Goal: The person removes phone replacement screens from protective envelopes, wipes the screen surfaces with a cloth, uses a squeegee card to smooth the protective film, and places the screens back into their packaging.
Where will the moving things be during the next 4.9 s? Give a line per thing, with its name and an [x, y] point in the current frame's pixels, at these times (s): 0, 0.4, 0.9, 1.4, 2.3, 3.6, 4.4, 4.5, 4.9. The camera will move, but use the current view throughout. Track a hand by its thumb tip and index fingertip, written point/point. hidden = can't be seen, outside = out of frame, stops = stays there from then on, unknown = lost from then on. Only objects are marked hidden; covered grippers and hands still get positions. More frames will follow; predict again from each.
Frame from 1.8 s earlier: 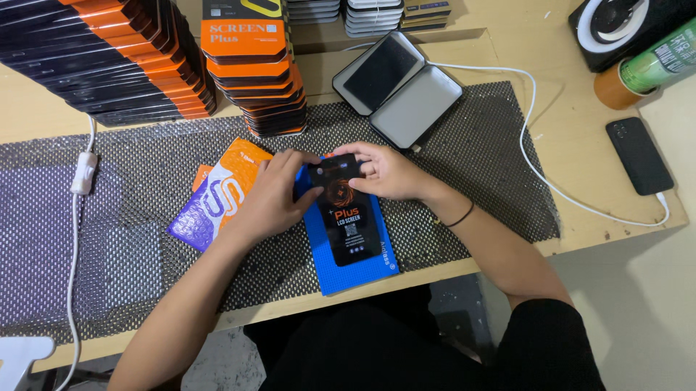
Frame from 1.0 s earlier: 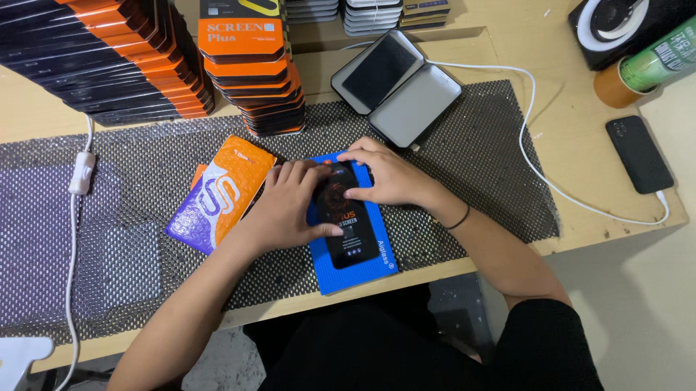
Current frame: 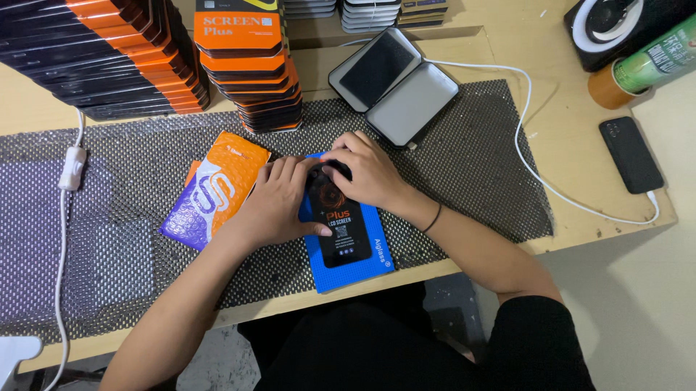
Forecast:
clear protective film with Plus logo: [338, 215] [340, 215] [336, 213] [337, 215] [356, 215] [353, 224] [337, 288] stops
left hand: [331, 237]/[315, 161] [330, 241]/[324, 190] [360, 274]/[358, 247] [375, 287]/[365, 254] [372, 283]/[366, 264] [373, 286]/[373, 266] [342, 304]/[372, 288] [343, 303]/[373, 285] [350, 305]/[375, 284]
right hand: [331, 171]/[323, 160] [324, 168]/[323, 161] [319, 169]/[326, 166] [315, 170]/[328, 176] [376, 169]/[367, 148] [372, 195]/[368, 184] [274, 365]/[274, 364] [274, 383]/[264, 374] [283, 385]/[267, 372]

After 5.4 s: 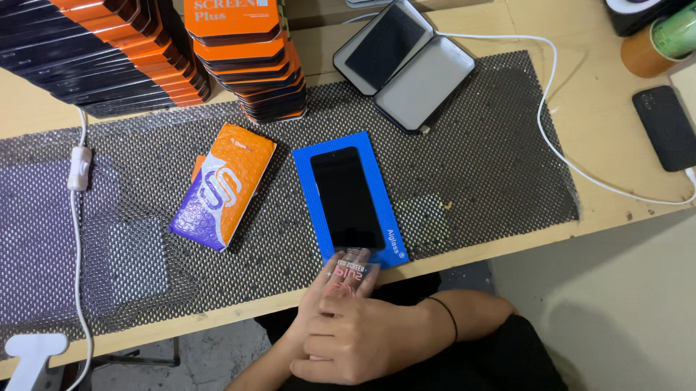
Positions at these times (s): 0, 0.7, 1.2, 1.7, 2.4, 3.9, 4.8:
clear protective film with Plus logo: [348, 277] [355, 291] [387, 247] [363, 272] [348, 202] stops
black squeegee card with felt edge: [433, 121] [433, 121] [433, 121] [433, 121] [433, 121] [429, 121] [414, 150]
left hand: [368, 296]/[389, 273] [371, 290]/[380, 272] [366, 280]/[377, 265] [375, 282]/[385, 267] [370, 281]/[380, 265] [326, 165]/[316, 143] [331, 162]/[323, 155]
right hand: [303, 357]/[299, 360] [353, 367]/[339, 369] [429, 258]/[440, 252] [379, 299]/[368, 299] [477, 225]/[490, 226] [414, 132]/[442, 112] [422, 163]/[446, 171]

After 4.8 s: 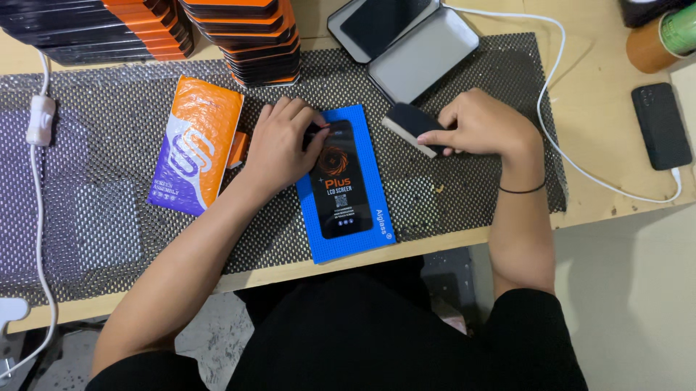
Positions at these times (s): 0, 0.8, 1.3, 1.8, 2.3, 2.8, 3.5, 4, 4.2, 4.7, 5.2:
black squeegee card with felt edge: [413, 128] [341, 229] [348, 236] [348, 237] [342, 233] [329, 207] [306, 133] [311, 115] [366, 96] hidden hidden
left hand: [325, 134]/[317, 127] [329, 134]/[317, 131] [332, 129]/[318, 127] [331, 123]/[319, 118] [330, 123]/[318, 118] [327, 127]/[315, 113] [291, 119]/[292, 113] [292, 126]/[295, 111] [317, 147]/[296, 116] [328, 161]/[306, 123] [323, 160]/[305, 129]
right hand: [421, 142]/[445, 152] [353, 225]/[348, 221] [353, 246]/[345, 239] [358, 241]/[343, 237] [352, 236]/[340, 232] [349, 203]/[334, 201] [332, 135]/[324, 139] [330, 111]/[321, 105] [371, 96]/[357, 69] [339, 141]/[343, 115] [340, 143]/[347, 122]

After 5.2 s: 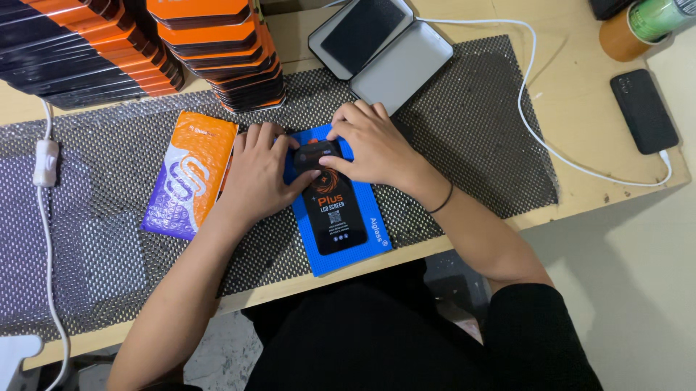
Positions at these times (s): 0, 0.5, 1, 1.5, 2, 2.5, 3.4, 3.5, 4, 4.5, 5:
phone replacement screen: [329, 197] [329, 198] [331, 209] [320, 202] [317, 144] [310, 162] [289, 93] stops
clear protective film with Plus logo: [329, 197] [329, 198] [331, 209] [320, 202] [317, 144] hidden hidden hidden hidden hidden hidden
left hand: [313, 178]/[293, 150] [315, 176]/[297, 148] [305, 153]/[307, 171] [284, 134]/[292, 164] [312, 155]/[293, 137] [308, 171]/[321, 160] [313, 168]/[304, 122] [316, 174]/[305, 124] [312, 176]/[297, 120] [291, 147]/[297, 155] [295, 152]/[302, 151]
right hand: [327, 160]/[333, 139] [326, 164]/[328, 139] [315, 153]/[326, 169] [314, 142]/[323, 172] [344, 107]/[341, 142] [316, 156]/[305, 136] [315, 159]/[310, 142] [319, 167]/[308, 140] [330, 177]/[312, 116] [318, 174]/[305, 120] [301, 185]/[310, 115]

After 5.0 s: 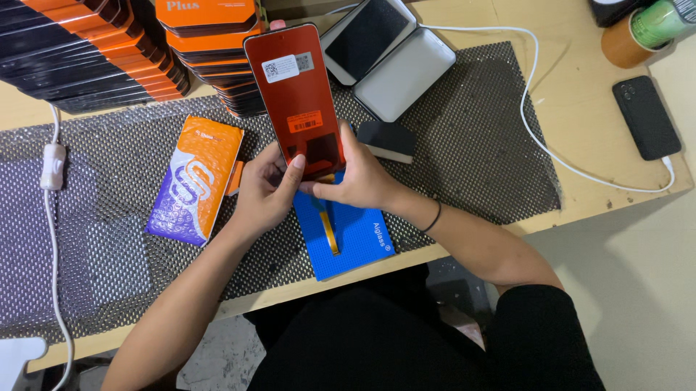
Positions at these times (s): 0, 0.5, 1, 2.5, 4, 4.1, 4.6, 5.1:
phone replacement screen: [295, 104] [268, 86] [255, 82] [294, 100] [292, 109] [289, 107] [284, 108] [309, 116]
left hand: [297, 158]/[305, 157] [274, 149]/[285, 140] [262, 141]/[268, 121] [287, 152]/[295, 133] [296, 164]/[291, 124] [286, 158]/[283, 119] [290, 162]/[276, 114] [300, 166]/[297, 119]
right hand: [303, 191]/[313, 122] [299, 195]/[300, 177] [309, 232]/[341, 219] [316, 216]/[296, 196] [343, 158]/[327, 117] [343, 157]/[318, 149] [318, 172]/[304, 186] [344, 172]/[326, 135]

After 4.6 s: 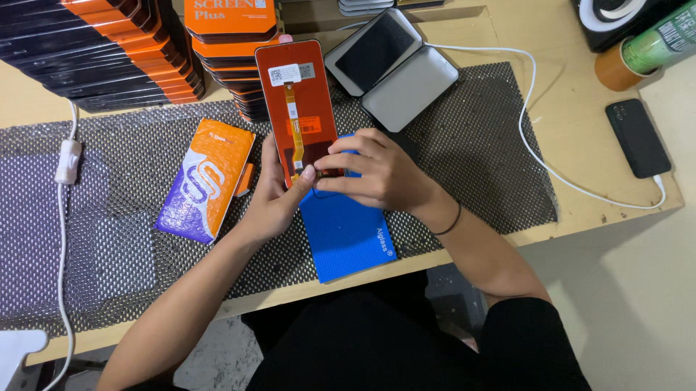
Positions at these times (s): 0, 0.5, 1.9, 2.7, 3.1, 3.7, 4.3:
phone replacement screen: [300, 113] [323, 121] [362, 103] [353, 107] [349, 118] [324, 170] hidden
clear protective film with Plus logo: hidden hidden [362, 103] [353, 107] [349, 118] hidden hidden
orange and purple padded envelope: [206, 181] [206, 181] [217, 172] [266, 185] [266, 186] [268, 186] [303, 145]
left hand: [303, 164]/[292, 119] [312, 169]/[311, 125] [270, 160]/[194, 115] [330, 174]/[267, 113] [339, 194]/[284, 118] [319, 180]/[284, 122] [323, 195]/[283, 121]
right hand: [329, 174]/[316, 187] [355, 174]/[340, 139] [380, 102]/[409, 66] [368, 116]/[411, 64] [356, 130]/[391, 78] [310, 194]/[314, 139] [338, 136]/[332, 107]

